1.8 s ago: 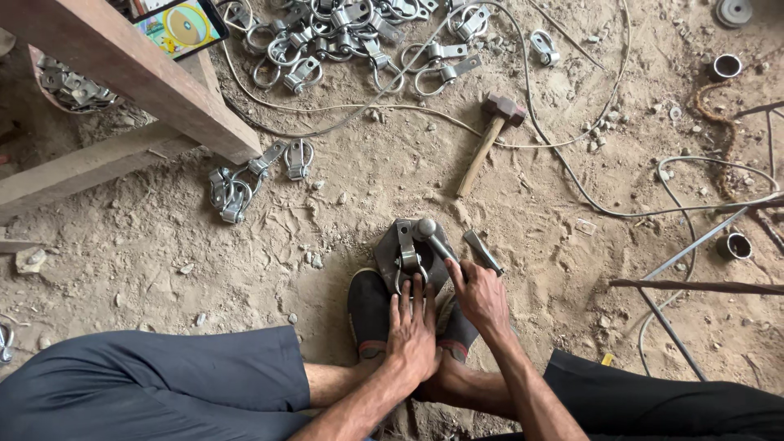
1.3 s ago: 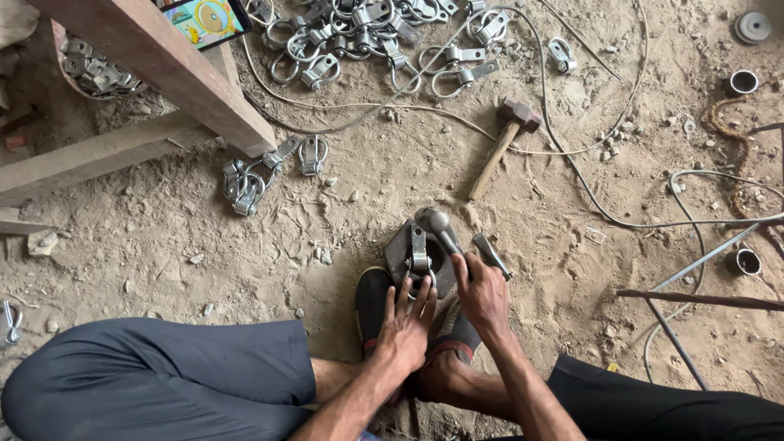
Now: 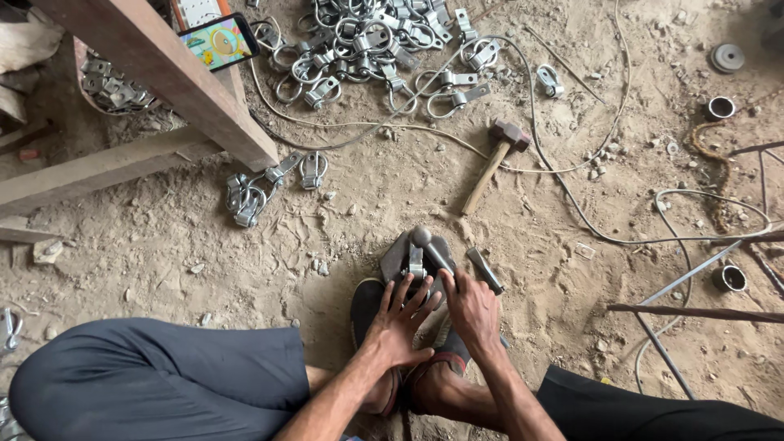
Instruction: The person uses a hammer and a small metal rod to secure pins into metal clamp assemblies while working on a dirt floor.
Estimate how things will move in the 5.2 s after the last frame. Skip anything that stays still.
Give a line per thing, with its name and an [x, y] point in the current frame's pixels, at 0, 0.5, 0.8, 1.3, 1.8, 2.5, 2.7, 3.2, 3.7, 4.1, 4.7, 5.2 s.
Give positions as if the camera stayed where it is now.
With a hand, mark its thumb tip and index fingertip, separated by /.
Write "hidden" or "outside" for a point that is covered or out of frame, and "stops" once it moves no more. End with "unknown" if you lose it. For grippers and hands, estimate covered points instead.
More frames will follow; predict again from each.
left hand: [431, 355]/[438, 292] [427, 336]/[423, 281] [430, 341]/[423, 278] [429, 345]/[423, 278] [426, 349]/[426, 283] [431, 347]/[429, 285] [426, 351]/[429, 289] [426, 355]/[429, 288] [421, 350]/[432, 291] [421, 350]/[432, 290] [425, 332]/[434, 288] [426, 335]/[435, 288]
right hand: [444, 274]/[454, 286] [441, 277]/[455, 290] [445, 276]/[453, 291] [449, 275]/[455, 288] [463, 273]/[461, 291] [441, 277]/[451, 279] [448, 272]/[448, 284] [455, 265]/[455, 274] [440, 273]/[455, 275] stops

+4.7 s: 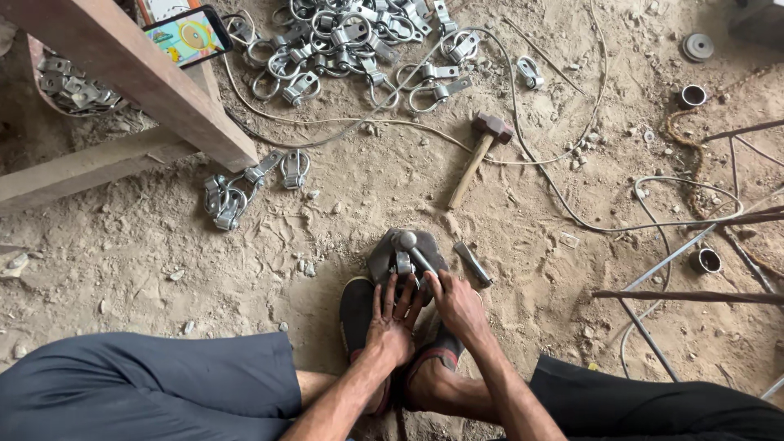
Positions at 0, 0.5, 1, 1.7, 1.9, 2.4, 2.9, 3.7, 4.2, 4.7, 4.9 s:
left hand: [415, 331]/[423, 286] [416, 334]/[424, 286] [417, 332]/[425, 285] [416, 333]/[424, 284] [414, 333]/[423, 285] [415, 332]/[424, 284] [410, 344]/[421, 286] [436, 356]/[412, 288] [420, 333]/[408, 291] [433, 328]/[419, 275] [434, 333]/[409, 276]
right hand: [429, 275]/[439, 283] [429, 275]/[435, 286] [428, 273]/[435, 287] [429, 273]/[435, 288] [429, 273]/[436, 286] [429, 273]/[437, 286] [430, 274]/[441, 282] [432, 277]/[441, 280] [439, 273]/[444, 285] [439, 272]/[442, 285] [444, 266]/[447, 286]

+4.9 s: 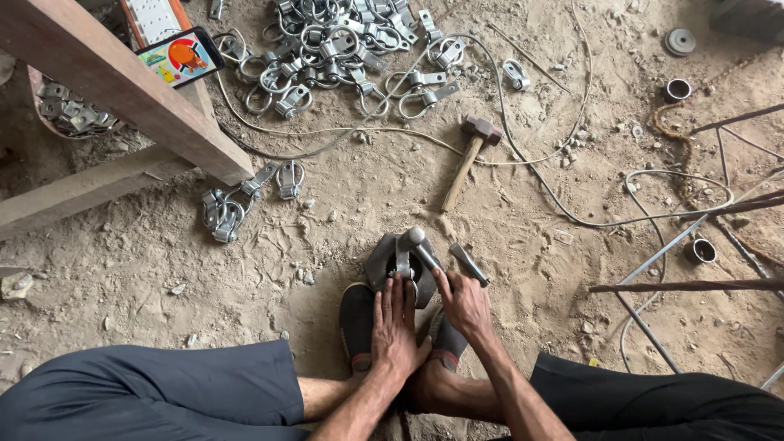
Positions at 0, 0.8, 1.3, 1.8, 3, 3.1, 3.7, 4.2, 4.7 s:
left hand: [432, 340]/[404, 284] [412, 337]/[409, 284] [409, 335]/[410, 285] [415, 340]/[410, 286] [405, 331]/[410, 283] [411, 329]/[410, 281] [409, 326]/[411, 285] [415, 332]/[411, 283] [409, 329]/[415, 284]

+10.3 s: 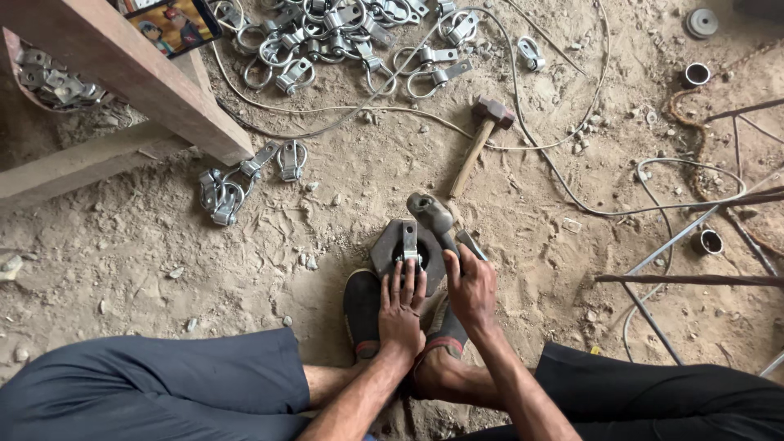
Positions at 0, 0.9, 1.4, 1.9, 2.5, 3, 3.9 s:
ball-peen hammer with metal handle: [445, 236] [446, 227] [426, 240] [425, 243] [447, 247] stops
left hand: [418, 316]/[421, 268] [418, 315]/[418, 266] [414, 326]/[413, 273] [415, 328]/[413, 274] [405, 325]/[407, 269] [398, 320]/[407, 269] [395, 317]/[407, 269]
right hand: [447, 251]/[454, 268] [451, 245]/[455, 258] [435, 256]/[440, 273] [442, 252]/[442, 276] [454, 259]/[462, 278] [454, 259]/[455, 284] [441, 267]/[449, 267]

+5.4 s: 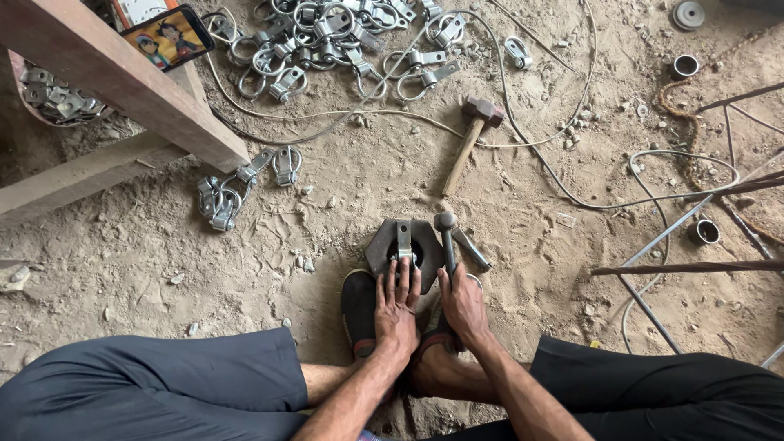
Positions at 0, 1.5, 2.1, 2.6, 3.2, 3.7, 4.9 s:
left hand: [408, 317]/[415, 267] [410, 315]/[416, 267] [408, 315]/[416, 267] [405, 316]/[416, 267] [407, 315]/[415, 267] [406, 319]/[416, 267] [428, 299]/[418, 278]

